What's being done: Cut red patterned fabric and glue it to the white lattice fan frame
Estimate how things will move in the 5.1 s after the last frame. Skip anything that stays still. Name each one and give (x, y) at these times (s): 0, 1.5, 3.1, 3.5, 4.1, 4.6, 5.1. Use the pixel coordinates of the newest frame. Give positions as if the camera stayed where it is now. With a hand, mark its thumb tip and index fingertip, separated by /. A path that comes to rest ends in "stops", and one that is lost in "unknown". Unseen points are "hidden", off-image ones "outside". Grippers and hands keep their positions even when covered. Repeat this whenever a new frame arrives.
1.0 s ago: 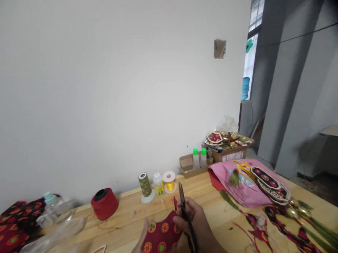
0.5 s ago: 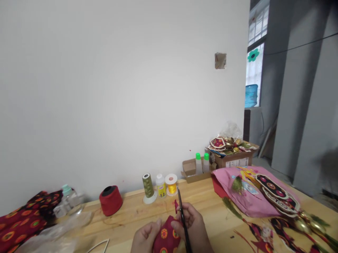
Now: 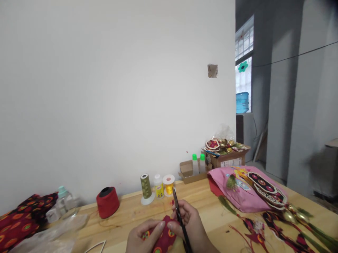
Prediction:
black scissors: (180, 219) (183, 216) (175, 232) stops
fan-shaped red patterned fabric piece with white backing: (161, 235) (161, 229) (149, 222) (149, 222) (148, 222) (148, 222) (150, 224)
right hand: (166, 235)/(173, 210) (173, 220)/(177, 203) (166, 227)/(165, 246) (164, 229)/(172, 245) (163, 232)/(172, 244) (164, 233)/(170, 244) (163, 232)/(164, 244)

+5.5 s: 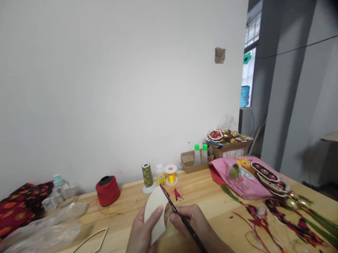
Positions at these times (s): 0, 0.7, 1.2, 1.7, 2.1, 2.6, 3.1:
left hand: (164, 205)/(156, 193) (162, 204)/(156, 192) (163, 205)/(159, 195) (165, 205)/(158, 192) (165, 207)/(160, 192) (167, 207)/(162, 194) (157, 207)/(160, 202)
right hand: (171, 215)/(174, 231) (170, 219)/(174, 229) (172, 220)/(174, 228) (173, 214)/(174, 230) (170, 213)/(173, 232) (172, 211)/(174, 223) unknown

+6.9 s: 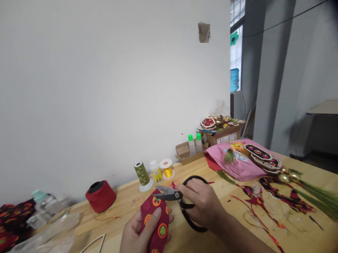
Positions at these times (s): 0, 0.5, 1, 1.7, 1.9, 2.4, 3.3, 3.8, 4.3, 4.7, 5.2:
black scissors: (181, 198) (181, 198) (180, 198) (195, 186) (200, 181) (195, 189) (174, 213) (173, 214) (174, 213) (180, 204) (175, 212)
fan-shaped red patterned fabric piece with white backing: (156, 221) (154, 220) (154, 220) (152, 219) (151, 221) (137, 222) (149, 220) stops
left hand: (165, 208)/(160, 206) (163, 208)/(159, 205) (163, 208)/(158, 203) (159, 206)/(156, 203) (149, 202)/(152, 200) (146, 215)/(135, 227) (154, 205)/(148, 203) (153, 204)/(146, 203) (153, 204)/(146, 201) (152, 204)/(143, 200) (150, 204)/(144, 200)
right hand: (184, 197)/(177, 192) (185, 196)/(177, 193) (185, 196)/(179, 196) (185, 181)/(184, 177) (190, 172)/(188, 172) (185, 179)/(183, 177) (168, 227)/(172, 209) (178, 218)/(171, 213) (181, 218)/(174, 216) (172, 213)/(180, 215) (174, 217)/(172, 210)

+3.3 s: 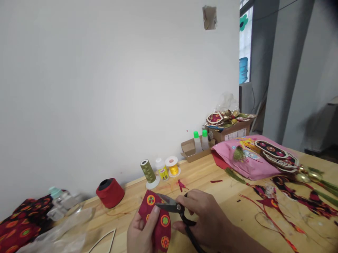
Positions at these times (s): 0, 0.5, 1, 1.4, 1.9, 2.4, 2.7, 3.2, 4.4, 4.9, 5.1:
black scissors: (181, 212) (180, 213) (181, 212) (187, 204) (182, 211) (183, 211) (192, 200) (190, 201) (201, 188) (187, 211) (188, 210)
fan-shaped red patterned fabric piece with white backing: (156, 219) (157, 218) (157, 218) (156, 217) (156, 218) (157, 218) (155, 221) (144, 226) (167, 216) (165, 224) (165, 226)
left hand: (161, 205)/(155, 202) (159, 203)/(153, 201) (159, 203)/(152, 199) (158, 203)/(150, 198) (157, 203)/(150, 198) (159, 203)/(152, 198) (156, 205)/(152, 196) (164, 206)/(159, 226) (165, 205)/(161, 200) (166, 212)/(164, 202) (167, 212)/(165, 202)
right hand: (175, 227)/(178, 209) (186, 218)/(178, 212) (188, 217)/(181, 215) (179, 212)/(187, 215) (181, 216)/(179, 210) (184, 211)/(181, 210) (184, 198)/(187, 205) (181, 202)/(184, 204) (201, 173)/(189, 172) (179, 238)/(190, 218) (179, 237)/(193, 216)

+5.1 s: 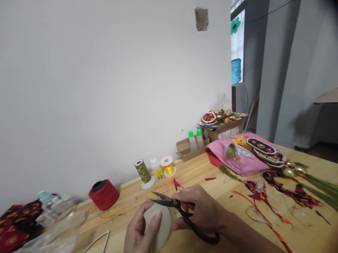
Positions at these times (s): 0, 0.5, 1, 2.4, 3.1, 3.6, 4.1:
black scissors: (181, 208) (183, 207) (193, 196) (181, 211) (180, 212) (188, 200) (196, 190)
fan-shaped red patterned fabric piece with white backing: (158, 224) (156, 222) (162, 205) (131, 209) (133, 209) (132, 209) (134, 212)
left hand: (160, 211)/(159, 201) (160, 211)/(159, 206) (160, 205)/(156, 196) (145, 204)/(130, 190) (147, 204)/(132, 189) (144, 204)/(130, 191) (146, 207)/(134, 195)
right hand: (172, 235)/(186, 213) (173, 228)/(183, 212) (178, 195)/(182, 185) (169, 229)/(177, 216) (171, 227)/(186, 218) (173, 203)/(176, 205) (186, 174)/(184, 180)

